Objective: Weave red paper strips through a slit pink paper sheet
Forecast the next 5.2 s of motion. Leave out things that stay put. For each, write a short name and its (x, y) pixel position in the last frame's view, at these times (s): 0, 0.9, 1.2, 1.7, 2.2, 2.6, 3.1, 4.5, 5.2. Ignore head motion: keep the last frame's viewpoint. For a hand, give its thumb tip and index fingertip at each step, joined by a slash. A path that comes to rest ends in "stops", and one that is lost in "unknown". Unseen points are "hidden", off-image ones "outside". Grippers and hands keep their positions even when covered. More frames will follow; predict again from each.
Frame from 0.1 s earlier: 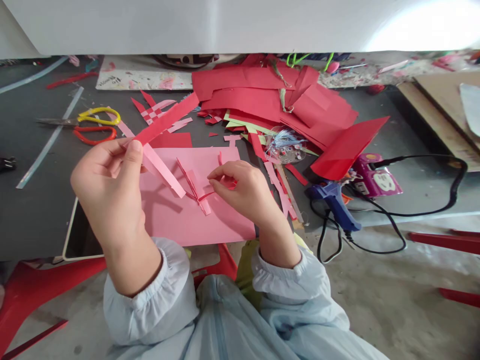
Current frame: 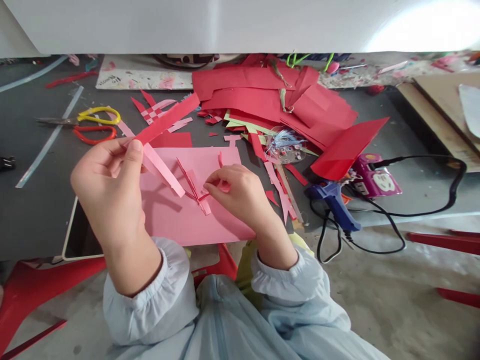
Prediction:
folded red paper strip: (167, 119) (174, 122) (174, 122) (174, 123) (185, 136) (195, 143) (198, 149) (206, 148) (220, 156)
folded pink paper strip: (163, 170) (168, 171) (167, 171) (164, 171) (171, 176) (172, 177) (174, 179) (190, 183) (196, 180)
folded pink paper strip: (199, 192) hidden hidden (228, 161) (231, 145) (240, 152) (237, 149) (218, 175) (223, 162)
flat folded red paper strip: (187, 180) (179, 187) (170, 202) stops
left hand: (139, 143)/(139, 143) (146, 146)/(144, 140) (145, 145)/(144, 142) (145, 146)/(143, 143) (160, 151)/(156, 150) (166, 154)/(163, 151) (170, 158)/(167, 152) (185, 158)/(178, 155) (195, 159)/(190, 158)
right hand: (209, 185)/(209, 189) (188, 199)/(196, 191) (188, 197)/(187, 200) (231, 157)/(234, 159) (227, 161)/(240, 148) (234, 163)/(243, 161) (231, 165)/(244, 164) (204, 193)/(216, 183) (205, 165)/(212, 185)

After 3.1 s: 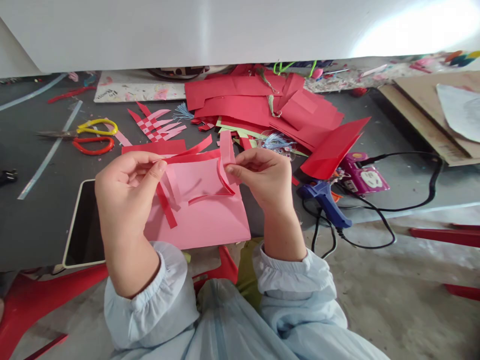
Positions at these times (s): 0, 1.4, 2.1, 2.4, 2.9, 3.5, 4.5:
folded red paper strip: (191, 156) (198, 156) (212, 162) (211, 155) (214, 158) (213, 156) (211, 156)
folded pink paper strip: (169, 185) (184, 188) (190, 186) stops
folded pink paper strip: (227, 155) (210, 180) (214, 168) (208, 167) (201, 175) (201, 171) (199, 176)
left hand: (165, 165)/(161, 161) (179, 166)/(172, 162) (188, 165)/(184, 165) (183, 163)/(178, 161) (190, 165)/(187, 165) (191, 166)/(189, 165) (187, 162)/(182, 162)
right hand: (223, 169)/(234, 168) (197, 197)/(209, 187) (197, 171)/(206, 190) (202, 165)/(201, 174) (198, 170)/(198, 180) (198, 169)/(197, 182) (194, 172)/(212, 193)

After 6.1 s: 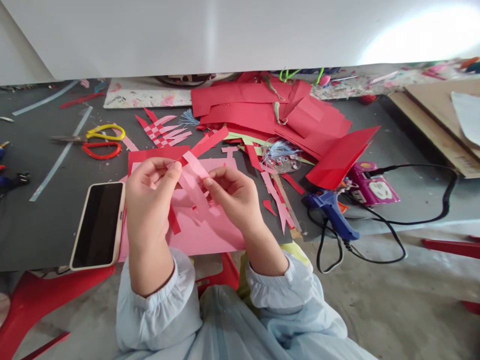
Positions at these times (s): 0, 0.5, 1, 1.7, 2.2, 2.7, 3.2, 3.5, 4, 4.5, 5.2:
folded red paper strip: (204, 146) (207, 152) (218, 157) (224, 160) (222, 159) (225, 161) (228, 170) (215, 165) (161, 157) (187, 182) (213, 195)
folded pink paper strip: (191, 188) (188, 189) (196, 193) (200, 193) (201, 194) (198, 194) (196, 196) (188, 198) (151, 196) (165, 215) (189, 213)
folded pink paper strip: (199, 173) (200, 179) (209, 183) (211, 186) (210, 188) (208, 189) (207, 189) (198, 192) (158, 194) (176, 209) (199, 227)
curved folded red paper strip: (208, 205) (208, 205) (208, 205) (208, 205) (208, 205) (208, 205) (208, 205) (208, 205) (227, 211) (231, 199) (284, 150)
left hand: (180, 164)/(174, 169) (181, 163)/(175, 167) (195, 168)/(188, 174) (201, 170)/(195, 174) (202, 169)/(196, 174) (200, 167)/(193, 172) (200, 170)/(191, 175) (188, 165)/(177, 171) (142, 166)/(126, 169) (165, 183)/(148, 182) unknown
right hand: (201, 179)/(206, 185) (200, 188)/(204, 176) (203, 179)/(204, 181) (204, 177)/(205, 183) (203, 179)/(204, 184) (201, 185)/(204, 187) (197, 203)/(213, 215) (192, 226)/(208, 231) (224, 209)/(223, 209) (237, 199)/(233, 198) (285, 169)/(285, 170)

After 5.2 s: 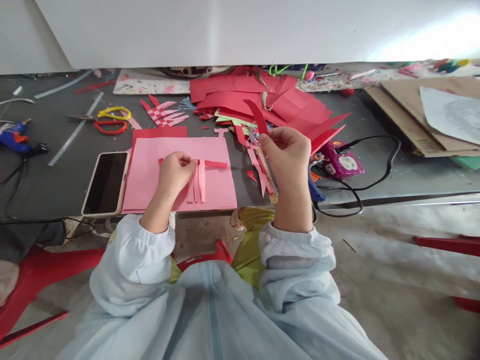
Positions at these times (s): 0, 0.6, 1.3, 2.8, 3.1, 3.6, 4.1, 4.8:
folded red paper strip: (193, 148) (207, 165) stops
folded pink paper strip: (176, 169) (192, 174) stops
folded pink paper strip: (185, 170) (201, 182) (201, 182) (201, 182) (200, 171) (200, 170) (198, 180) (200, 170)
curved folded red paper strip: (259, 122) (234, 145) (214, 176) (187, 205) (187, 220) (189, 227) (191, 224) (203, 189)
right hand: (260, 138)/(261, 140) (243, 151)/(243, 153) (205, 163)/(201, 164) (202, 173)/(203, 181) (193, 200)/(190, 194) (192, 198)/(191, 197) (192, 185)/(191, 193) (197, 174)/(199, 181)

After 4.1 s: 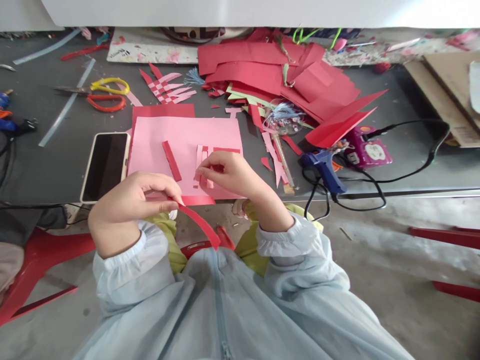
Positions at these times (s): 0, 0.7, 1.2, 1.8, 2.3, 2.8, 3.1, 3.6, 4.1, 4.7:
folded pink paper strip: (199, 163) (199, 163) (199, 163) (199, 163) (199, 163) (199, 163) (206, 156) stops
folded pink paper strip: (208, 166) (211, 154) (212, 154) (212, 160) (211, 155) (210, 156) (211, 155) (210, 160) stops
curved folded red paper strip: (198, 214) (211, 175) (210, 176) (203, 162) (198, 168) (200, 168) (201, 167) (205, 165) (203, 165) (200, 165)
left hand: (189, 208)/(178, 211) (195, 176)/(190, 180) (196, 177)/(189, 179) (191, 163)/(190, 171) (181, 163)/(185, 163) (177, 182)/(193, 186) (185, 183)/(202, 181) (195, 181)/(201, 177) (193, 182)/(200, 179) (187, 183)/(197, 185)
right hand: (200, 171)/(198, 180) (206, 159)/(207, 167) (204, 162)/(205, 169) (203, 167)/(196, 169) (204, 184)/(197, 178) (211, 181)/(200, 175) (211, 178)/(200, 176) (218, 172)/(213, 163) (215, 170)/(215, 170) (225, 162)/(216, 172)

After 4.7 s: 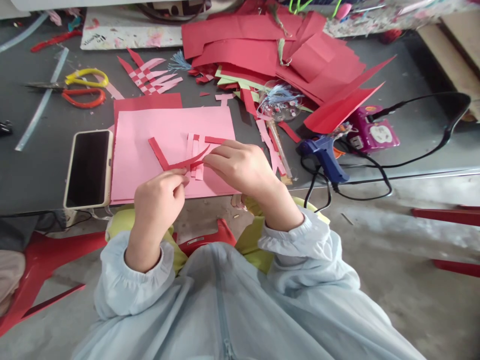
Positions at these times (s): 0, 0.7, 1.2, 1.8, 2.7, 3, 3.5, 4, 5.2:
folded pink paper strip: (200, 157) (200, 157) (200, 155) (201, 150) (200, 151) (197, 150) (195, 150) (191, 148) (193, 145)
curved folded red paper strip: (189, 162) (186, 161) (185, 163) (182, 151) (182, 150) (177, 148) (173, 147) stops
left hand: (176, 182)/(188, 183) (172, 182)/(182, 180) (185, 185)/(193, 168) (179, 183)/(183, 166) (180, 184)/(183, 165) (179, 182)/(181, 163) stops
right hand: (215, 157)/(208, 168) (216, 157)/(207, 167) (204, 157)/(199, 160) (195, 178)/(201, 166) (209, 164)/(209, 171) (204, 162)/(203, 164) (203, 161)/(203, 167) (198, 167)/(198, 171) (196, 168)/(199, 167)

